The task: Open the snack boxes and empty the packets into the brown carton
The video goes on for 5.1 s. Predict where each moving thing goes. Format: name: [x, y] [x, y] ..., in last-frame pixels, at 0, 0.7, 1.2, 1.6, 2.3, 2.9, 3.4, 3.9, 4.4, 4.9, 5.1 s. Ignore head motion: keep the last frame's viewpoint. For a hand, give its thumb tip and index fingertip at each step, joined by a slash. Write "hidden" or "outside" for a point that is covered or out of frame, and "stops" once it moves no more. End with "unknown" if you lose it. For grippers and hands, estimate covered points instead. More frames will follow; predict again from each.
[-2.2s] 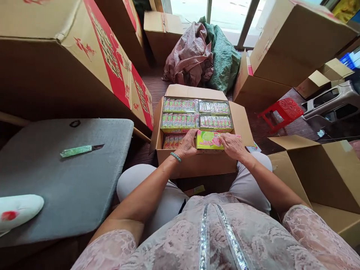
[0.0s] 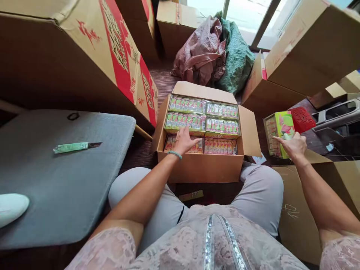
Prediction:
green snack box: [280, 134] [273, 149] stops
green snack box: [186, 122] [186, 123] [186, 137] [199, 139] [213, 149] [214, 147] [218, 147] [209, 147] [276, 138] [263, 143] [263, 143]
small utility knife: [287, 137] [232, 134] [227, 135] [222, 135] [195, 150] [215, 145] [244, 145] [245, 141] [246, 138] [247, 135] [242, 130]
left hand: [201, 137]/[191, 125] [194, 130]/[186, 116] [173, 145]/[175, 131] [180, 148]/[183, 131] [200, 160]/[196, 146] [197, 159]/[199, 145] [197, 159]/[199, 145] [205, 158]/[199, 138] [203, 148]/[199, 140] [220, 132]/[212, 118] [219, 134]/[211, 118]
right hand: [274, 137]/[289, 136] [229, 133]/[230, 130] [222, 134]/[225, 131] [221, 135]/[224, 143] [201, 156]/[200, 155] [223, 149]/[222, 149] [246, 146]/[249, 147] [225, 156]/[225, 144] [279, 136]/[289, 141] [244, 133]/[242, 138] [240, 130]/[239, 131]

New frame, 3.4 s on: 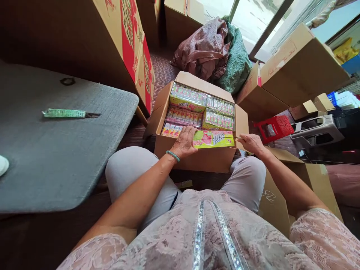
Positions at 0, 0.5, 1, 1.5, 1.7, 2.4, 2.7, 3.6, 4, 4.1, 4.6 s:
green snack box: [213, 139] [205, 138] [262, 138] [253, 141] stops
green snack box: [218, 121] [218, 121] [218, 121] [218, 122] [216, 122] [212, 132] [217, 137] [216, 137] [222, 125] [227, 127] [249, 134]
small utility knife: [237, 138] [238, 136] [239, 133] [240, 131] [236, 126] [229, 128] [231, 130] [235, 135] [256, 133] [259, 135] [264, 135]
left hand: [195, 146]/[198, 133] [202, 145]/[199, 126] [200, 137]/[197, 129] [216, 127]/[209, 113] [215, 128]/[208, 113] [205, 139]/[205, 122] [204, 140]/[204, 128] [205, 138]/[205, 127] [222, 125]/[220, 111] [229, 124]/[227, 110] [252, 131]/[242, 127]
right hand: [239, 139]/[241, 141] [221, 145]/[221, 135] [265, 135]/[272, 141] [237, 129]/[235, 133] [235, 125]/[233, 127] [229, 128]/[228, 129] [218, 135]/[213, 135] [241, 138]/[237, 138] [257, 134]/[253, 137] [262, 137]/[258, 140] [267, 136]/[260, 139]

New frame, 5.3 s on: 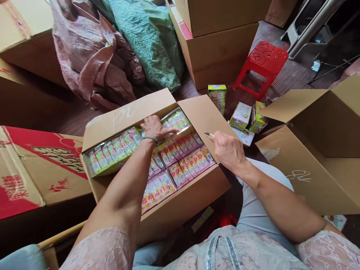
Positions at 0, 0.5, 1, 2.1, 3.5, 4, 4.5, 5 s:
green snack box: [172, 126] [191, 165] [193, 166] [189, 156] [193, 153] [178, 157] [233, 108] [226, 111]
small utility knife: [210, 135] [204, 137] [196, 138] [162, 177] [193, 150] [190, 150] [206, 134] [183, 135]
left hand: [179, 127]/[161, 120] [184, 163]/[169, 165] [182, 161]/[179, 154] [175, 182]/[165, 171] [175, 183]/[166, 169] [166, 181]/[153, 173] [217, 128]/[211, 133] [138, 149]/[115, 141]
right hand: [211, 137]/[215, 142] [205, 139]/[210, 141] [195, 139]/[201, 141] [166, 180]/[172, 177] [198, 152]/[200, 149] [187, 151]/[188, 149] [206, 141]/[195, 139] [178, 139]/[186, 143]

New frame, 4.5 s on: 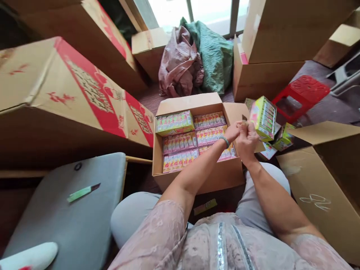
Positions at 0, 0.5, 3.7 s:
green snack box: [263, 118] [256, 119] [256, 119]
green snack box: [175, 123] [174, 123] [200, 151]
small utility knife: [245, 120] [229, 118] [197, 147]
left hand: [248, 125]/[242, 128] [183, 127]/[171, 117] [194, 159]/[186, 141]
right hand: [245, 122]/[235, 123] [227, 118]/[226, 125] [201, 152]/[198, 153]

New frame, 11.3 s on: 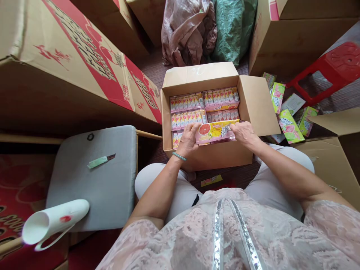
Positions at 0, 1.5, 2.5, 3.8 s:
pink and yellow snack box: [218, 132] [288, 108] stops
pink and yellow snack box: hidden hidden [228, 122] [213, 133]
small utility knife: [230, 127] [269, 99] [262, 94] [201, 132]
right hand: [234, 129]/[232, 131] [270, 99]/[263, 103] [265, 91]/[256, 98] [206, 134]/[205, 135]

